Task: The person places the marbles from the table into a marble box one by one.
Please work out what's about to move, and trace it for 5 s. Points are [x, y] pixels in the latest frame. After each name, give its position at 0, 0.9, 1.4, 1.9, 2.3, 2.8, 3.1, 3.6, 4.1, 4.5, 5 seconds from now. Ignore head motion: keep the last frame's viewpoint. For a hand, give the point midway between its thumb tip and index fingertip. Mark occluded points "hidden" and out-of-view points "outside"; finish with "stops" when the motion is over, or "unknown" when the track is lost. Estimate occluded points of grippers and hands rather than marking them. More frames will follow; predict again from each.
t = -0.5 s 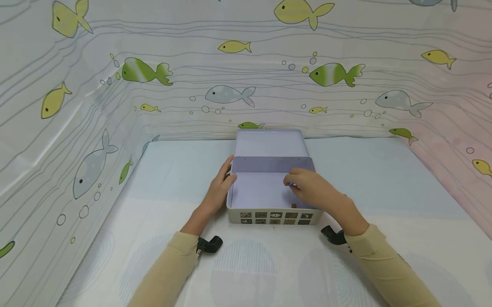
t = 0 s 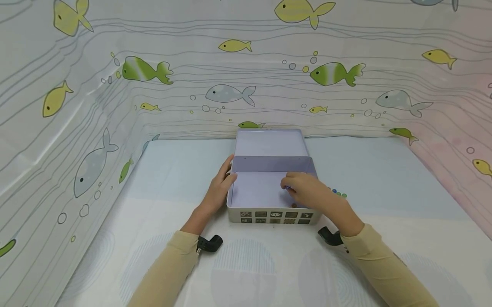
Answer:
dark blue marble: [288, 188] [290, 190] [288, 189] [299, 196] [309, 203] stops
right hand: [282, 191] [281, 195] [281, 194] [283, 191] [292, 186] [303, 178] [310, 174] [325, 177] [336, 187] [341, 193] [341, 193]

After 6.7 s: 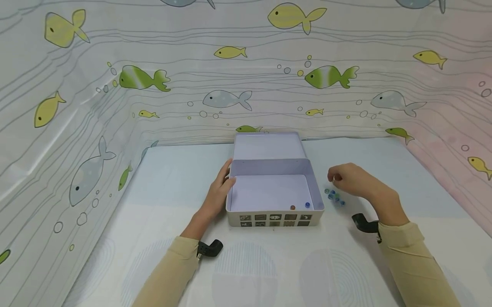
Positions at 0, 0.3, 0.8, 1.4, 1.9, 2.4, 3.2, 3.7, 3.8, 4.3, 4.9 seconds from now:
green marble: [334, 180] [329, 178] [323, 176] [315, 174] [298, 177] [287, 184] [280, 192] [282, 195] [283, 195] [284, 195] [285, 202]
right hand: [328, 183] [324, 181] [318, 178] [310, 177] [293, 180] [282, 187] [274, 197] [277, 199] [277, 199] [277, 198] [280, 194]

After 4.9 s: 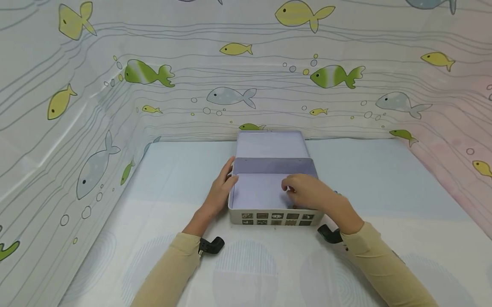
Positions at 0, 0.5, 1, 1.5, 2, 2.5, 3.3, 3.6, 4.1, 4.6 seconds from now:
grey-green marble: [329, 191] [329, 191] [329, 191] [329, 191] [329, 191] [329, 191] [327, 187] [327, 186] [327, 178] [327, 175]
right hand: [283, 193] [296, 182] [307, 175] [315, 175] [324, 184] [324, 189] [323, 188] [323, 186] [322, 181] [321, 178]

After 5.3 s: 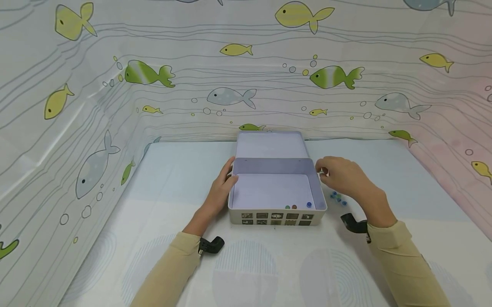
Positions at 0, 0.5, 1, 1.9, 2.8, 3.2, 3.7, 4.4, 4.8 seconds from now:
grey-green marble: [322, 172] [313, 173] [299, 180] [287, 188] [288, 193] [288, 194] [290, 204] stops
right hand: [317, 175] [307, 177] [295, 185] [282, 193] [281, 198] [281, 197] [287, 188] [301, 177] [308, 174]

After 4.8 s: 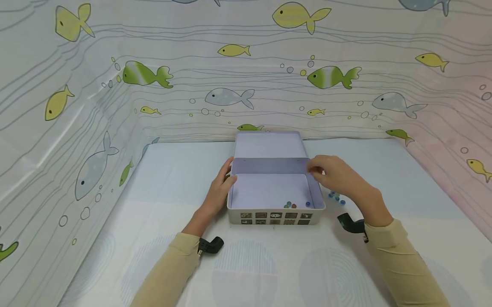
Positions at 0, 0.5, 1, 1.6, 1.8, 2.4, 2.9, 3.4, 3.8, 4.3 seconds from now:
blue marble: [333, 193] [333, 193] [333, 193] [331, 189] [329, 184] [323, 172] [311, 175] [296, 186] [291, 190] [291, 193]
right hand: [307, 173] [321, 181] [327, 189] [326, 190] [325, 187] [317, 176] [303, 180] [289, 192] [284, 197] [286, 197]

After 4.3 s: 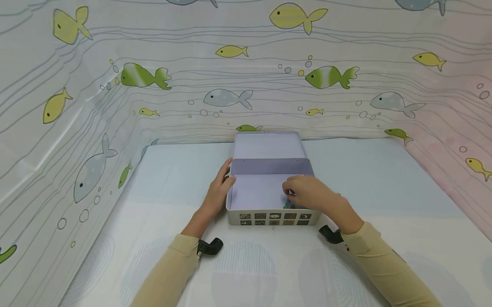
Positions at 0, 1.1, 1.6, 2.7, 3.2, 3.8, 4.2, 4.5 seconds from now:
light blue marble: [330, 196] [330, 196] [330, 196] [328, 195] [325, 192] [323, 186] [324, 179] [323, 175]
right hand: [284, 198] [294, 186] [309, 176] [324, 196] [320, 197] [319, 190] [319, 184] [317, 178]

